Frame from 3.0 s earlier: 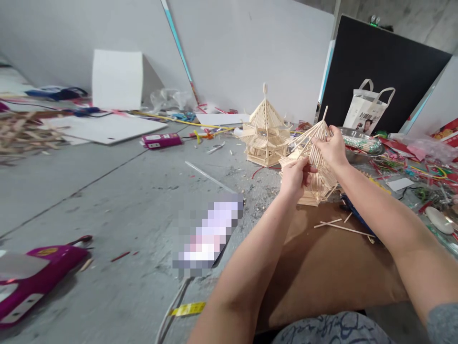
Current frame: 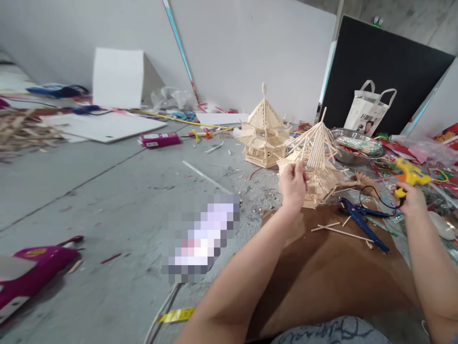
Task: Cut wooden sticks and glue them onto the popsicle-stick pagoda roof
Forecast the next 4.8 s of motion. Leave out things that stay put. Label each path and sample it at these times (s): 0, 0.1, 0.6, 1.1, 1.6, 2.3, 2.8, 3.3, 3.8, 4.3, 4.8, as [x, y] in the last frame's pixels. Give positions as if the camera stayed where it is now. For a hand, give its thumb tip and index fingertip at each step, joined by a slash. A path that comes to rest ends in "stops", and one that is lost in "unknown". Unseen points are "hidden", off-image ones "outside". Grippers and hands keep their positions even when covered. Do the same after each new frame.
yellow hot glue gun: [409, 175] [411, 162] [340, 148] [328, 149] [328, 149] [329, 148] [339, 126] [335, 125] [336, 125] [338, 125] [346, 128]
right hand: [395, 178]/[393, 178] [394, 174]/[394, 171] [341, 164]/[343, 163] [330, 165]/[330, 155] [330, 164]/[330, 153] [331, 162]/[332, 152] [340, 140]/[345, 138] [335, 141]/[341, 138] [336, 140]/[343, 141] [338, 141]/[346, 142] [345, 141]/[358, 148]

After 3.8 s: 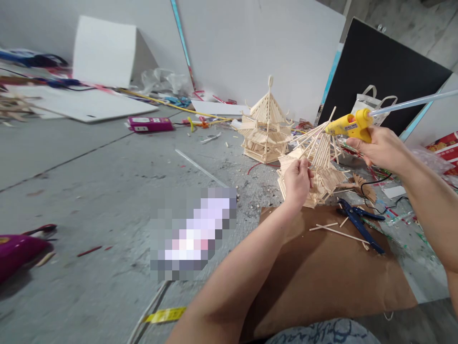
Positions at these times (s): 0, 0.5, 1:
right hand: [345, 140]/[350, 142] [347, 142]/[353, 143] [354, 143]/[365, 150]

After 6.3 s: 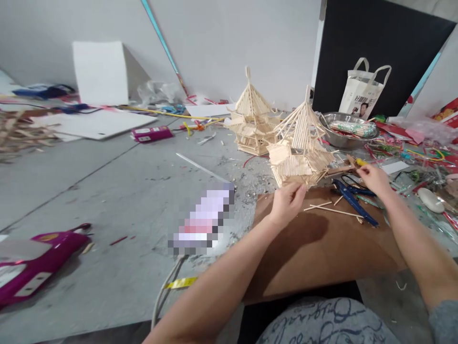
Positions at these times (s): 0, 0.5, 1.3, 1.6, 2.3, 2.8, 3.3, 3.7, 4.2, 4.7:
thin wooden stick: [339, 200] hidden hidden [333, 175] [286, 143] [289, 137] [291, 132] stops
left hand: [303, 186]/[303, 197] [310, 207]/[310, 206] [311, 211]/[309, 211] [317, 191]/[317, 189] [285, 149]/[287, 157] [286, 144]/[291, 154] [289, 141]/[292, 152] stops
right hand: [358, 171]/[359, 172] [334, 200]/[331, 203] [328, 197]/[329, 200] [337, 164]/[338, 170] [323, 142]/[325, 149] [322, 150]/[324, 155] [324, 152]/[326, 158] [324, 154]/[326, 159] [325, 154]/[327, 159] [334, 156]/[336, 160]

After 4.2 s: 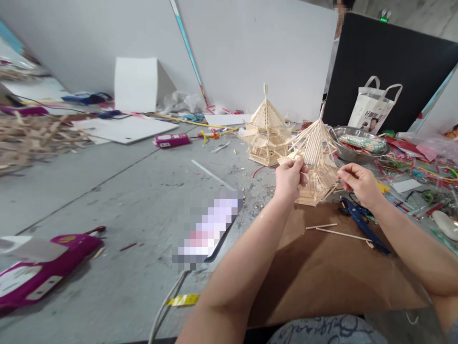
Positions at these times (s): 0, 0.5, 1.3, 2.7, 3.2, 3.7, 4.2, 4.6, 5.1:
yellow hot glue gun: [383, 187] [379, 187] [376, 187] hidden [328, 145] [328, 144] [330, 143] [337, 130] [334, 129]
thin wooden stick: [306, 147] [306, 147] [305, 148] [284, 137] [289, 138] [290, 139] [292, 139] [295, 141] [297, 141]
left hand: [303, 156]/[303, 167] [303, 156]/[302, 166] [304, 155]/[301, 167] [280, 147]/[284, 159] [284, 149]/[287, 161] [286, 150]/[288, 162] [287, 150]/[289, 163] [289, 151]/[291, 164] [291, 152]/[292, 165]
right hand: [338, 172]/[340, 177] [348, 174]/[348, 178] [382, 189]/[385, 199] unknown

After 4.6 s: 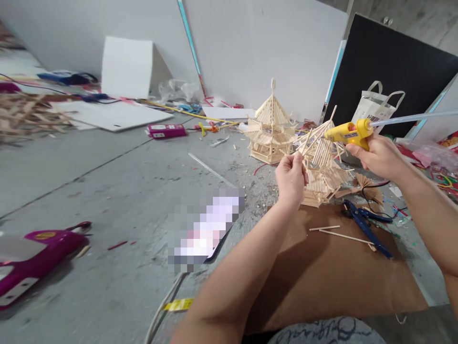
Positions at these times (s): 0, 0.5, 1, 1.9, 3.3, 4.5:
yellow hot glue gun: [351, 133] [349, 131] [350, 131] [364, 136] [357, 133] [372, 186]
thin wooden stick: [307, 140] [308, 140] [310, 142] [312, 146] [317, 143] [316, 143]
left hand: [301, 151]/[301, 164] [302, 151]/[301, 165] [302, 151]/[303, 164] [307, 158]/[306, 169] [310, 157]/[309, 168] [311, 157]/[309, 168]
right hand: [348, 146]/[346, 144] [345, 145]/[343, 143] [345, 145]/[343, 140] [358, 148]/[357, 153] [351, 147]/[352, 150] [367, 179]/[375, 186]

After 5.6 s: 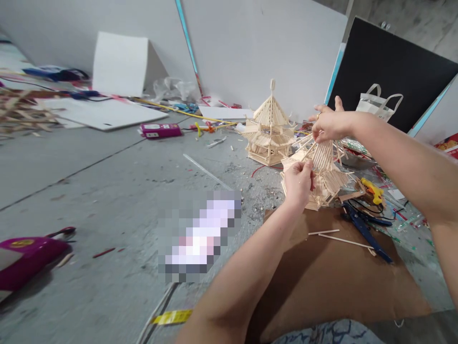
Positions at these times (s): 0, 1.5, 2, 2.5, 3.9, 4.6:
left hand: [312, 159]/[310, 170] [312, 161]/[311, 170] [313, 159]/[312, 170] [312, 160]/[312, 169] [296, 158]/[311, 167] [306, 164]/[314, 169]

